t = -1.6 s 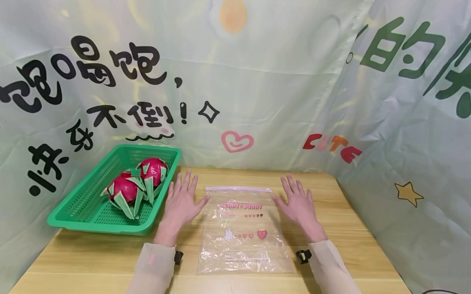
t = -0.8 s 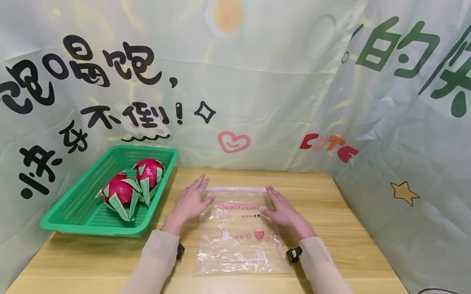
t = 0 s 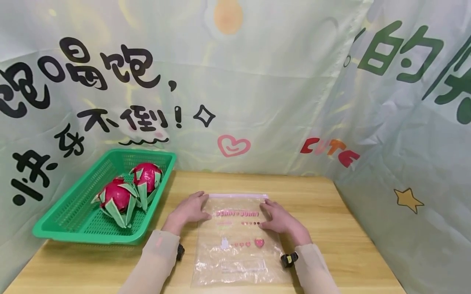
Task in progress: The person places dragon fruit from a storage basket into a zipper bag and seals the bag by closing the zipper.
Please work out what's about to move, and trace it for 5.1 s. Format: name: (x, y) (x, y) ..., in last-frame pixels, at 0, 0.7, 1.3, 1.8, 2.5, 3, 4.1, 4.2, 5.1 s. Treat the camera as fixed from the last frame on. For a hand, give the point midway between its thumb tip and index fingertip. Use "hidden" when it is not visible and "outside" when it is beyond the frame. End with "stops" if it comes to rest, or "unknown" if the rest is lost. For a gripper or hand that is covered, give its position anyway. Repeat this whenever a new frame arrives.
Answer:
clear plastic zipper bag: (238, 237) (237, 240) (234, 226) (242, 215) (253, 230) (251, 229) (228, 236) (228, 236) (245, 227)
left hand: (213, 207) (211, 200) (210, 184) (223, 186) (243, 202) (243, 201) (224, 194) (224, 195) (229, 201)
right hand: (264, 216) (261, 212) (259, 191) (256, 179) (252, 183) (252, 183) (229, 199) (230, 201) (232, 197)

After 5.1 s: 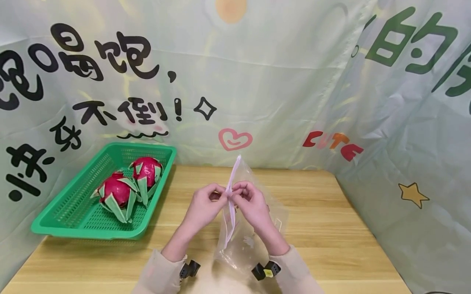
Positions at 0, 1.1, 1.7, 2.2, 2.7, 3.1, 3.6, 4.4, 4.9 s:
clear plastic zipper bag: (249, 224) (241, 207) (242, 211) (240, 208) (245, 218) (246, 218) (252, 217) (261, 212) (261, 212)
left hand: (231, 197) (213, 183) (194, 183) (207, 185) (214, 190) (216, 190) (205, 187) (130, 160) (109, 161)
right hand: (234, 193) (269, 183) (284, 182) (272, 179) (262, 185) (262, 184) (262, 181) (265, 180) (266, 180)

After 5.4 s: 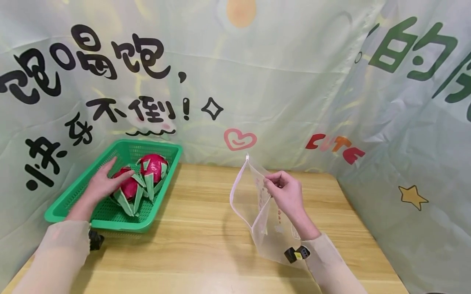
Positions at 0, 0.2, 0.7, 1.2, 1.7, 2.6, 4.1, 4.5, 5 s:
clear plastic zipper bag: (265, 212) (265, 211) (257, 207) (252, 209) (251, 210) (254, 211) (251, 211) (249, 212) (247, 213)
pink dragon fruit with green leaves: (126, 188) (126, 188) (125, 188) (125, 189) (125, 188) (120, 181) (149, 167) (168, 167) (197, 171)
left hand: (125, 163) (127, 167) (132, 173) (130, 174) (131, 174) (126, 168) (151, 153) (172, 153) (199, 155)
right hand: (270, 180) (270, 179) (270, 172) (267, 174) (266, 175) (268, 175) (266, 176) (264, 176) (257, 179)

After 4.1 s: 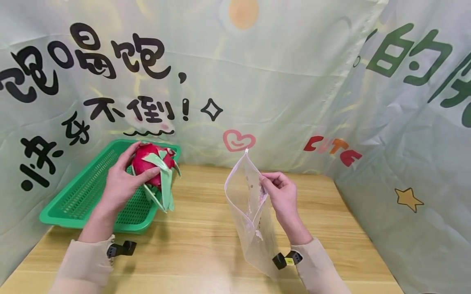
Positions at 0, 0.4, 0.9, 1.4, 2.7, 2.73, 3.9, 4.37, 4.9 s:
clear plastic zipper bag: (250, 212) (249, 213) (246, 214) (248, 221) (255, 186) (255, 186) (252, 179) (241, 170) (236, 168)
pink dragon fruit with green leaves: (152, 167) (173, 167) (202, 172) (223, 185) (221, 198) (221, 198) (224, 200) (221, 191) (221, 188)
left hand: (150, 154) (172, 154) (200, 156) (225, 168) (228, 183) (228, 183) (236, 194) (230, 183) (225, 177)
right hand: (265, 177) (264, 178) (257, 180) (252, 181) (242, 186) (241, 186) (240, 189) (243, 202) (245, 207)

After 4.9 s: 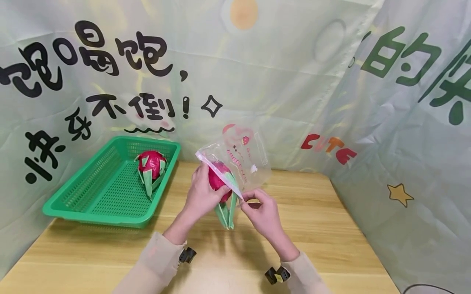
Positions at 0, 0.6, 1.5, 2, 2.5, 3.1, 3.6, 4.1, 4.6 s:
clear plastic zipper bag: (235, 163) (239, 170) (242, 181) (232, 177) (218, 187) (218, 197) (225, 203) stops
pink dragon fruit with green leaves: (221, 183) (224, 185) (225, 187) (226, 183) (223, 184) (224, 197) (224, 200) (220, 202) (220, 202)
left hand: (225, 172) (227, 174) (234, 186) (229, 177) (227, 172) (235, 193) (236, 194) (227, 202) (198, 206)
right hand: (244, 201) (239, 209) (233, 212) (239, 208) (237, 209) (238, 205) (248, 199) stops

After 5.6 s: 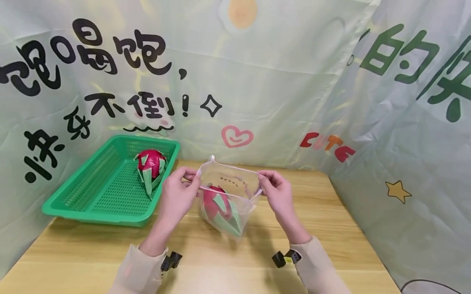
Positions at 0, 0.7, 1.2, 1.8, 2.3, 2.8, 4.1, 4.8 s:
pink dragon fruit with green leaves: (219, 206) (219, 211) (217, 214) (229, 209) (232, 204) stops
left hand: (203, 175) (203, 164) (203, 172) (215, 158) (205, 158) (158, 155) (162, 139) (162, 156)
right hand: (263, 177) (270, 169) (261, 174) (267, 169) (265, 170) (266, 174) stops

